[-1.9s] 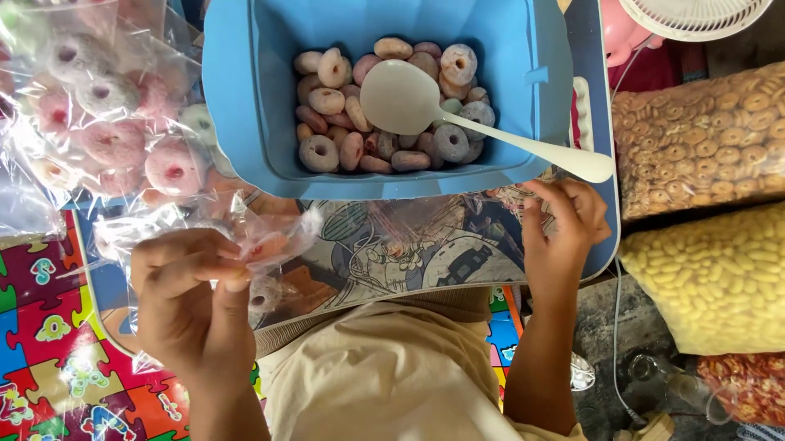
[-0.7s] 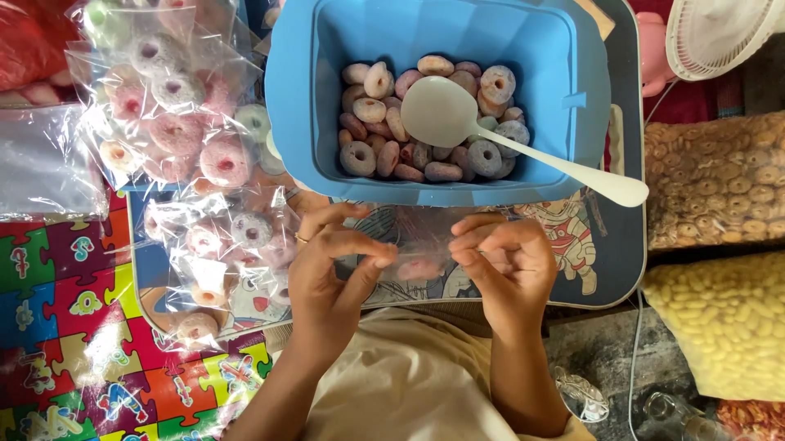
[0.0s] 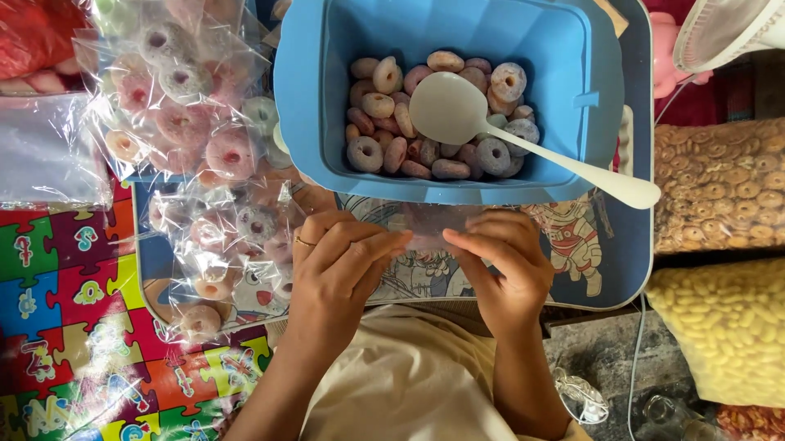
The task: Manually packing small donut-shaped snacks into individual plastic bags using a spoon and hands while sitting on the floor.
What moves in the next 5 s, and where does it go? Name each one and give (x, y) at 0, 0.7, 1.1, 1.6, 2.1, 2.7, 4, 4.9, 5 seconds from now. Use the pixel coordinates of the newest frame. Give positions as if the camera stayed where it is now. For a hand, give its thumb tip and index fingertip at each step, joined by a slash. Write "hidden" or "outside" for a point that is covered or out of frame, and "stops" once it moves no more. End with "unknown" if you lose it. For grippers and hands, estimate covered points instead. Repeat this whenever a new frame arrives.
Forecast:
white plastic spoon: (518, 141) (518, 141) (518, 141) (518, 141) (518, 141) (518, 141) (518, 141) (521, 135) (548, 127)
clear bag with pink donut snack: (427, 240) (421, 265) (428, 268) (426, 272) (311, 240) (224, 178) stops
small clear plastic bag: hidden hidden hidden hidden hidden hidden (430, 239) (210, 255) (200, 259)
left hand: (395, 243)/(408, 233) (408, 286)/(401, 252) (407, 277)/(403, 254) (400, 288)/(397, 243) (298, 269)/(278, 230) (182, 222)/(90, 199) (375, 301)/(361, 277) (185, 245)/(188, 244) (172, 247)/(169, 243)
right hand: (451, 236)/(449, 232) (458, 259)/(460, 261) (445, 261)/(449, 260) (449, 264)/(452, 262) (496, 272)/(522, 229) (450, 240)/(454, 214) (458, 240)/(457, 242) (629, 174)/(615, 156) (652, 159)/(631, 146)

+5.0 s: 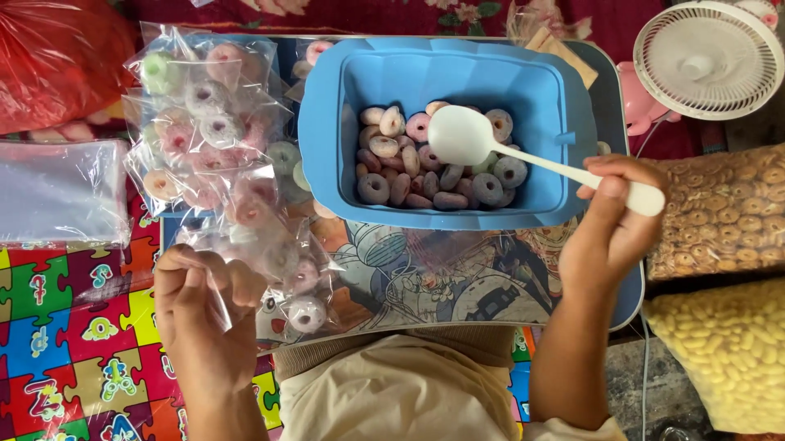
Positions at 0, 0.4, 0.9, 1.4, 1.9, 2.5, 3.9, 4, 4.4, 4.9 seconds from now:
white plastic spoon: (530, 158) (477, 161) (476, 135) (446, 152) (495, 138) (467, 150) (457, 129) (456, 140) (470, 160) (390, 145)
small clear plastic bag: (227, 279) (125, 267) (154, 289) (164, 281) (224, 249) (228, 254) (217, 289) (226, 261) (264, 268) (244, 253)
left hand: (203, 268)/(201, 264) (173, 285)/(154, 281) (193, 285)/(186, 285) (201, 284)/(203, 278) (241, 268)/(245, 247) (236, 273)/(235, 246) (238, 287)/(229, 290) (250, 278)/(251, 273) (264, 264)/(271, 253) (237, 269)/(248, 253)
right hand: (616, 180)/(600, 171) (525, 176)/(516, 179) (516, 133)/(510, 131) (503, 200)/(473, 184) (552, 184)/(540, 169) (504, 175)/(498, 173) (509, 126)/(507, 121) (504, 145)/(502, 138) (511, 167)/(514, 156) (388, 178)/(411, 159)

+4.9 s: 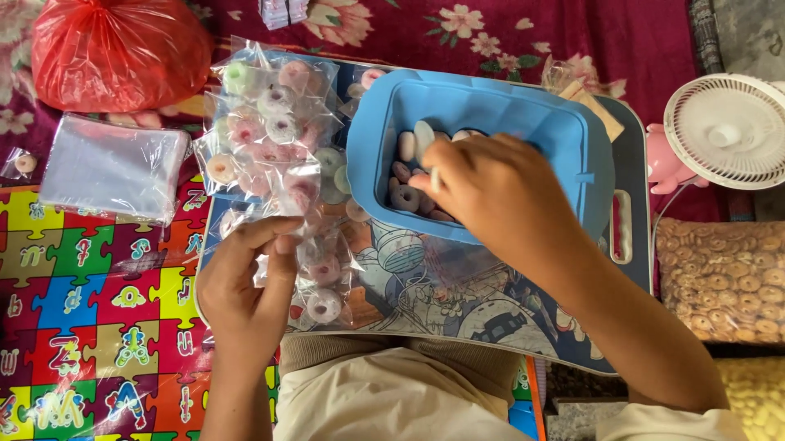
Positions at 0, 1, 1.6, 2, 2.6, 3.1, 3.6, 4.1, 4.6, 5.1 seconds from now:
white plastic spoon: (428, 157) (588, 191) (638, 197) (585, 125) (634, 133) (604, 174) (543, 199) stops
small clear plastic bag: (292, 227) (406, 139) (470, 145) (481, 133) (445, 135) (428, 134) (466, 181) (484, 260) stops
peach donut-shaped snack: hidden (459, 148) (497, 155) (498, 132) (427, 155) (427, 154) (462, 198) (472, 268) hidden hidden
left hand: (284, 239)/(295, 228) (383, 144)/(410, 118) (465, 151)/(486, 117) (490, 121)/(490, 81) (448, 101)/(452, 53) (418, 108)/(420, 64) (464, 184)/(454, 126) (471, 272)/(473, 226) (476, 282)/(479, 285) (476, 278)/(479, 267)
right hand: (422, 186)/(445, 171) (722, 235)/(709, 217) (778, 242)/(761, 220) (611, 141)/(640, 105) (708, 195)/(707, 144) (695, 202)/(696, 191) (623, 254)/(667, 232) (504, 274)/(501, 266) (549, 295)/(516, 275) (478, 287)/(490, 284)

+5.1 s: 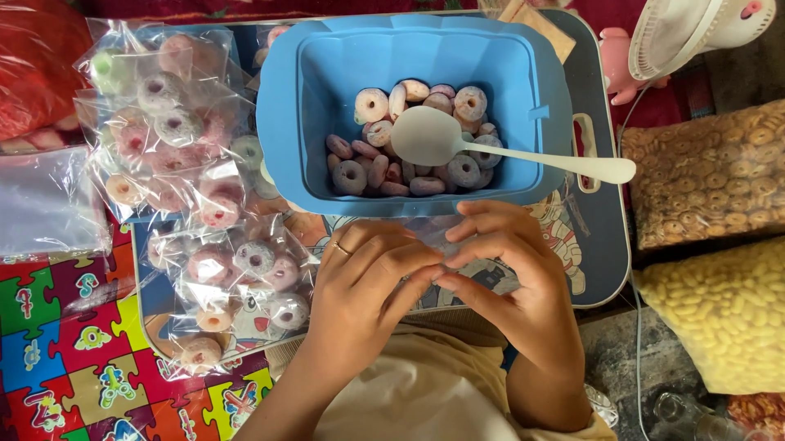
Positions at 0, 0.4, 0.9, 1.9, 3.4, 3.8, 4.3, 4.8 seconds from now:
small clear plastic bag: (439, 245) (436, 245) (389, 241) (433, 266) (411, 248) (412, 266) (411, 269) (383, 264)
peach donut-shaped snack: hidden hidden hidden (427, 274) (410, 250) (411, 272) (411, 274) (375, 266)
left hand: (435, 265)/(435, 254) (434, 264)/(435, 263) (367, 257)/(364, 253) (407, 278)/(404, 274) (376, 252)/(386, 251) (369, 270)/(372, 275) (373, 282)/(359, 268) (344, 298)/(322, 242)
right hand: (441, 272)/(452, 266) (445, 273)/(453, 278) (537, 232)/(541, 232) (469, 265)/(463, 262) (446, 232)/(436, 243) (438, 252)/(430, 257) (438, 252)/(435, 255) (459, 265)/(479, 226)

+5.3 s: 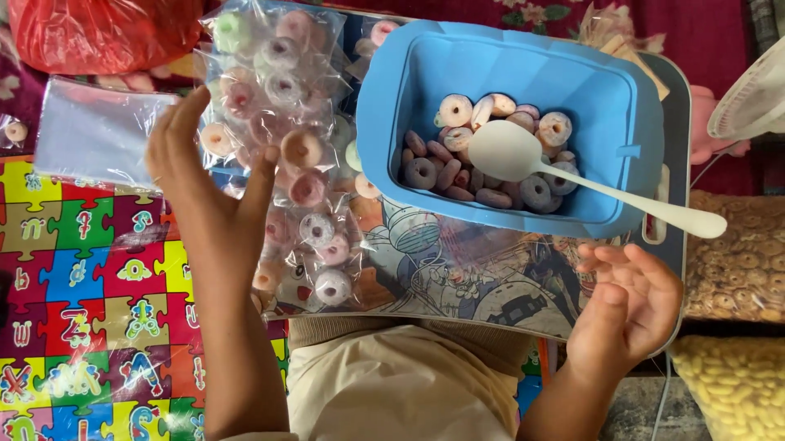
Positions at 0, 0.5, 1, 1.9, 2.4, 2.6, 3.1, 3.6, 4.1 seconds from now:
white plastic spoon: (579, 180) (579, 180) (579, 180) (579, 180) (579, 180) (579, 180) (585, 180) (512, 125) (536, 84)
small clear plastic bag: hidden hidden hidden (506, 257) (487, 259) (476, 264) (371, 248) (328, 255) (303, 256)
left hand: (274, 149)/(208, 102) (527, 315)/(545, 274) (462, 249)/(470, 240) (492, 280)/(510, 249) (492, 295)/(478, 273) (472, 286)/(472, 278) (350, 239)/(349, 241) (287, 241)/(295, 247) (254, 254)/(258, 255)
right hand: (615, 291)/(632, 257) (669, 314)/(627, 295) (670, 327)/(641, 300) (523, 267)/(533, 252) (481, 306)/(496, 281) (483, 291)/(487, 284) (672, 209)/(714, 173) (518, 158)/(505, 144) (587, 64)/(581, 61)

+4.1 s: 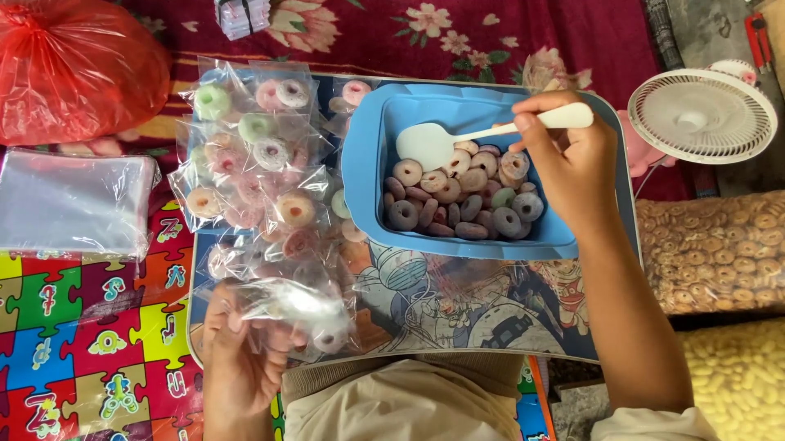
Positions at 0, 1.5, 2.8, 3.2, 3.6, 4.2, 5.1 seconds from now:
white plastic spoon: (485, 132) (541, 246) (655, 139) (667, 175) (645, 199) (532, 210) (544, 224)
small clear plastic bag: (292, 309) (359, 212) (495, 122) (478, 147) (464, 155) (414, 148) (497, 291)
peach donut-shaped snack: hidden (415, 232) (538, 153) (490, 143) (463, 180) (412, 171) (482, 308)
left hand: (243, 314)/(246, 314) (383, 220)/(395, 201) (520, 98)/(517, 67) (495, 101)/(503, 64) (475, 106)/(482, 63) (403, 139)/(395, 96) (485, 318)/(481, 292)
right hand: (523, 116)/(518, 114) (636, 253)/(646, 243) (639, 143)/(736, 117) (685, 195)/outside (675, 234)/(766, 227) (604, 225)/(603, 211) (493, 312)/(495, 301)

